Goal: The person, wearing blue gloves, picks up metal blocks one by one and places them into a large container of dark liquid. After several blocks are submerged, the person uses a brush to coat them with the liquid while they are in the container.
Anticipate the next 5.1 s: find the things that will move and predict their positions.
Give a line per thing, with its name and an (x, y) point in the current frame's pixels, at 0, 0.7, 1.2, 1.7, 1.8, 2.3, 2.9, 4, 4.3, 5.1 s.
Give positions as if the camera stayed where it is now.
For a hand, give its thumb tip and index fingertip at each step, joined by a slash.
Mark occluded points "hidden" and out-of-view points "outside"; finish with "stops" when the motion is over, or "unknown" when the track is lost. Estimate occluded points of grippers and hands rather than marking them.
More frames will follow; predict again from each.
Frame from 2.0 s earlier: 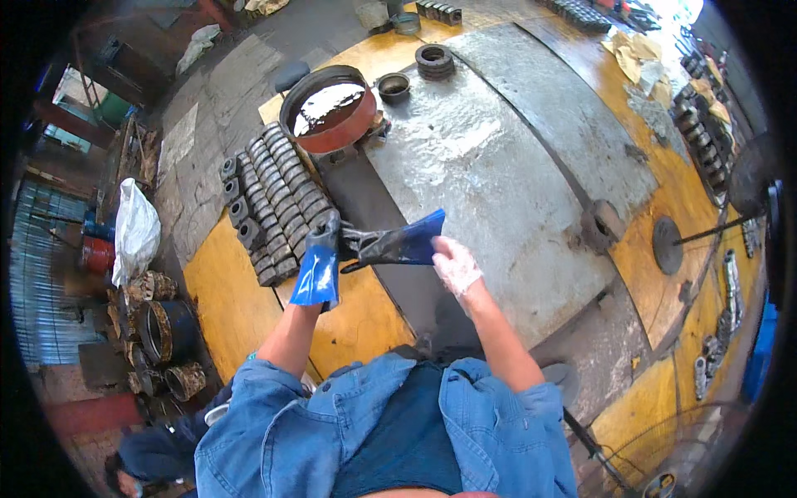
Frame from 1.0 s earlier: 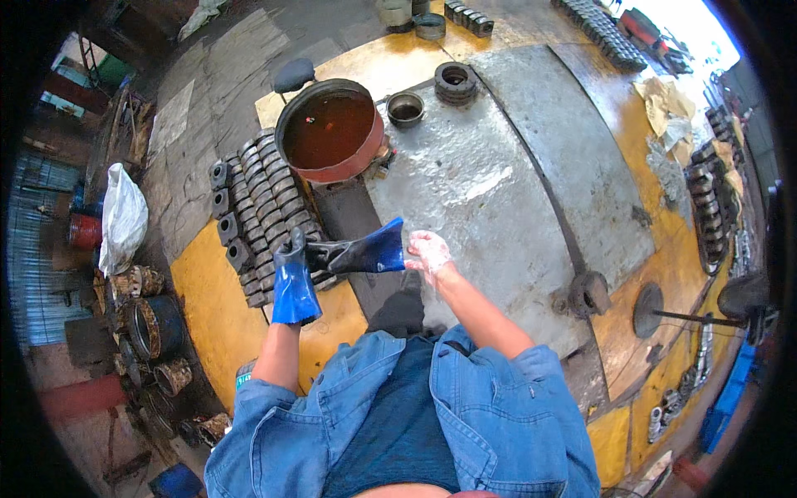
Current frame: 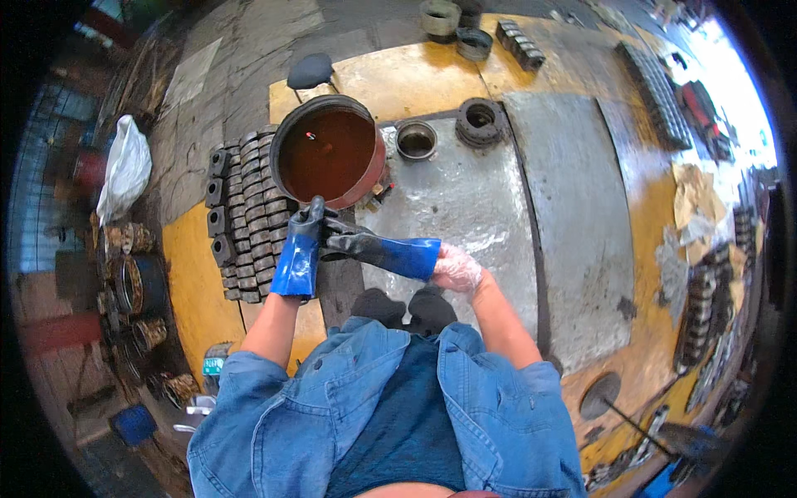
left hand: (318, 200)/(328, 213) (388, 111)/(397, 117) (447, 53)/(455, 56) (317, 120)/(324, 121) (314, 135)/(320, 136) (312, 153)/(318, 150) (301, 4)/(303, 2) (265, 22)/(261, 27) (261, 44)/(259, 50) (282, 69)/(283, 75)
right hand: (423, 264)/(406, 248) (433, 139)/(424, 134) (476, 40)/(461, 43) outside outside outside outside (264, 16)/(270, 19) (237, 45)/(250, 44) (287, 81)/(289, 73)

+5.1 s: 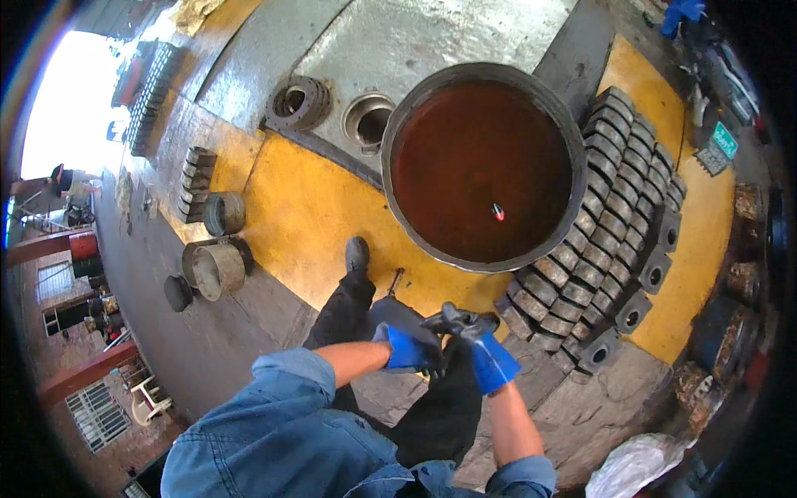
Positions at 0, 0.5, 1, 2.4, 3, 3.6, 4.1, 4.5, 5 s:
small steel pot: (370, 122) (370, 122) (370, 122) (370, 122) (370, 122) (370, 122) (366, 121) (365, 120) (339, 90)
low stool with dark seat: (394, 320) (394, 320) (394, 320) (394, 320) (390, 344) hidden hidden hidden hidden
left hand: (432, 356)/(439, 347) (396, 400)/(397, 391) (361, 400)/(358, 396) (395, 288)/(391, 281) (382, 287)/(381, 284) (373, 176)/(378, 178) (378, 143)/(384, 143) (372, 138)/(377, 138) (327, 108)/(332, 109)
right hand: (448, 307)/(431, 322) (409, 306)/(397, 315) (377, 316)/(369, 316) (492, 306)/(485, 301) (523, 291)/(518, 285) (575, 270)/(575, 261) (550, 260)/(567, 258) (550, 265)/(561, 264) (549, 266)/(555, 259)

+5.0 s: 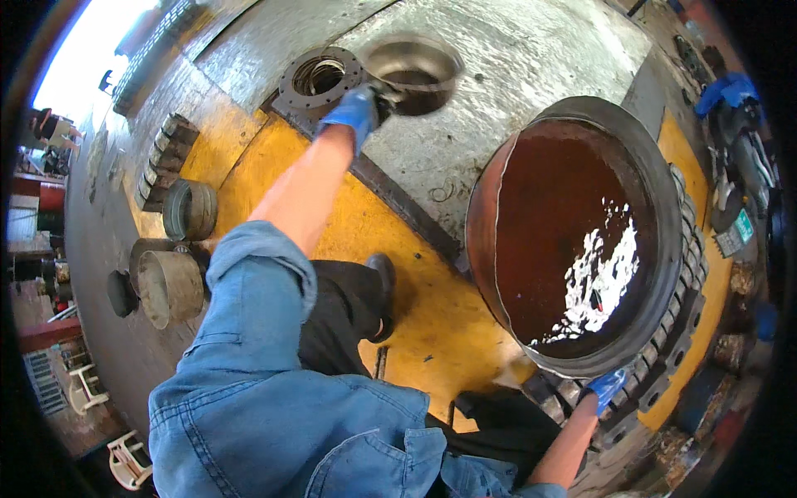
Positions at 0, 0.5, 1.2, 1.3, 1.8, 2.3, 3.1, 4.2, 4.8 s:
small steel pot: (412, 73) (312, 63) stops
left hand: (380, 94)/(384, 100) (305, 82)/(311, 80) (409, 74)/(404, 60) (502, 119)/(500, 93) (619, 337)/(610, 333) (537, 179)/(554, 180) (498, 131)/(511, 137) (443, 87)/(461, 97) (467, 111)/(485, 121)
right hand: (626, 361)/(625, 351) (626, 364)/(631, 356) (623, 344)/(625, 336) (642, 348)/(646, 342) (598, 371)/(607, 347) (583, 427)/(562, 421) (534, 495)/outside (493, 488)/(493, 493) outside

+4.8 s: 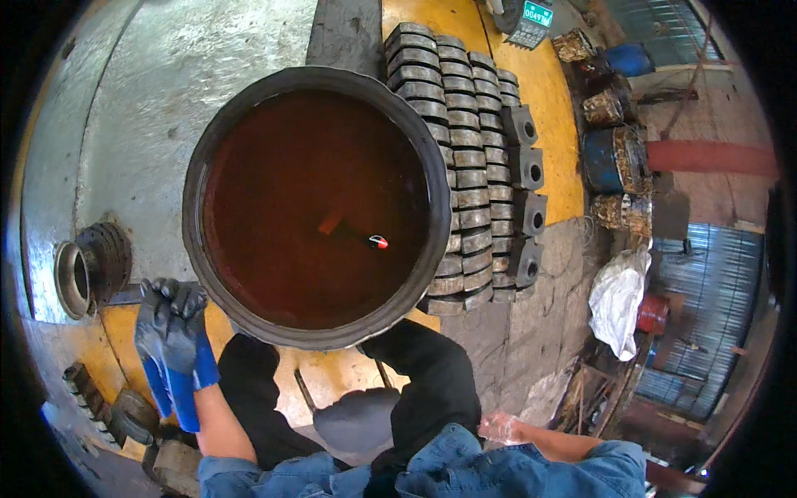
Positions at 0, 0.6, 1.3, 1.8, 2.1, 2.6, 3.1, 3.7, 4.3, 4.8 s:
left hand: (144, 288)/(153, 291) (140, 332)/(154, 335) (161, 341)/(179, 349) (149, 313)/(162, 317) (138, 301)/(150, 304) (181, 289)/(179, 283) (168, 367)/(190, 358) (205, 406)/(215, 382) (176, 363)/(189, 344) (288, 413)/(288, 387)
right hand: (480, 435)/(486, 433) (360, 432)/(379, 422) outside (336, 421)/(346, 404) (322, 428)/(338, 416) (277, 369)/(291, 364) (327, 433)/(318, 434) (350, 392)/(352, 388) (363, 410)/(338, 402) (351, 424)/(329, 406)

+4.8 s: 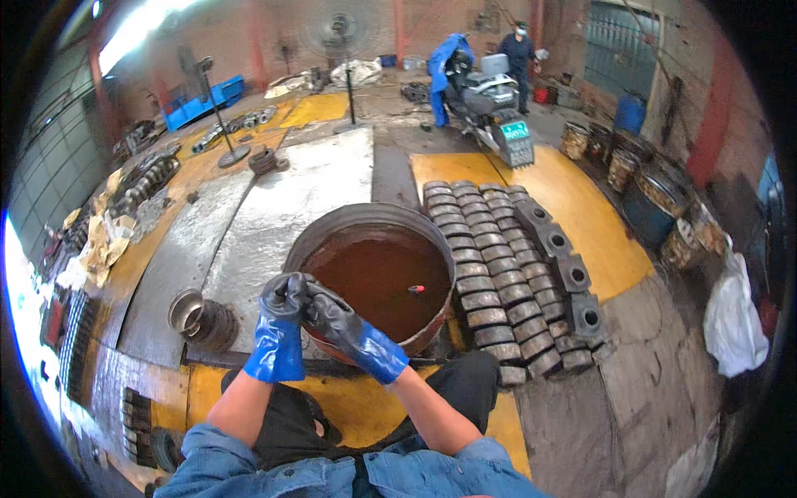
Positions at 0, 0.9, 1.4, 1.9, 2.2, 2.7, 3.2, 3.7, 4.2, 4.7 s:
metal block with round hole: (511, 375) (511, 375) (511, 375) (511, 375) (511, 375) (502, 378) (502, 385) (493, 397) (484, 410) (512, 379)
left hand: (296, 277)/(305, 281) (292, 271)/(324, 276) (287, 292)/(329, 278) (342, 281)/(352, 269) (338, 318)/(339, 308) (352, 329)/(347, 317) (354, 327)/(348, 315) (320, 295)/(312, 283) (291, 274)/(291, 282) (282, 288)/(284, 297)
right hand: (337, 335)/(328, 320) (316, 323)/(308, 294) (314, 313)/(310, 309) (528, 291)/(516, 289) (534, 381)/(521, 383) (516, 375)/(505, 373) (518, 384)/(506, 380) (499, 433)/(500, 431) (507, 421)/(503, 425) (534, 388)/(531, 394)

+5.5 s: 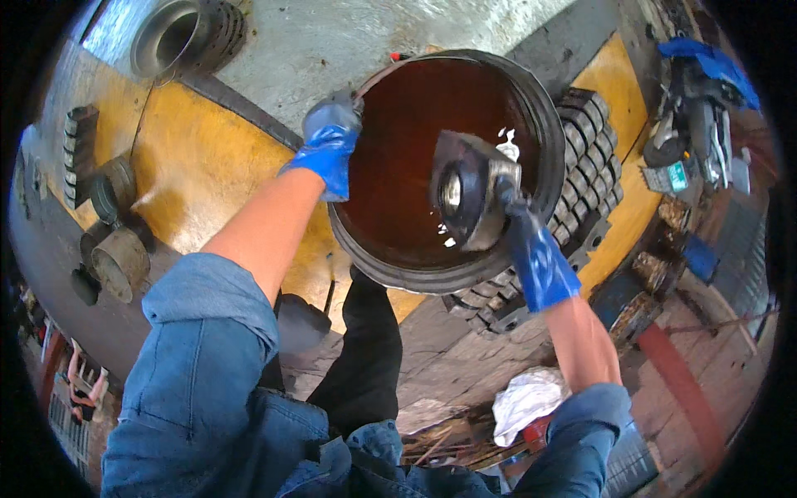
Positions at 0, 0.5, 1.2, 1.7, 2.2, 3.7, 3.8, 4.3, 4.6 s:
metal block with round hole: (471, 190) (456, 99) (469, 106) stops
left hand: (357, 100)/(350, 97) (358, 109)/(354, 101) (352, 103)/(350, 95) (351, 93)/(348, 95) (361, 114)/(339, 110) (323, 117)/(313, 119) (325, 116)/(313, 118) (342, 129)/(340, 124) (343, 126)/(346, 125)
right hand: (500, 181)/(491, 181) (499, 81)/(479, 87) (494, 103)/(496, 111) (535, 210)/(524, 197) (518, 241)/(505, 230) (460, 296)/(450, 290) (459, 297)/(449, 291) (459, 286)/(454, 274) (457, 289)/(447, 281)

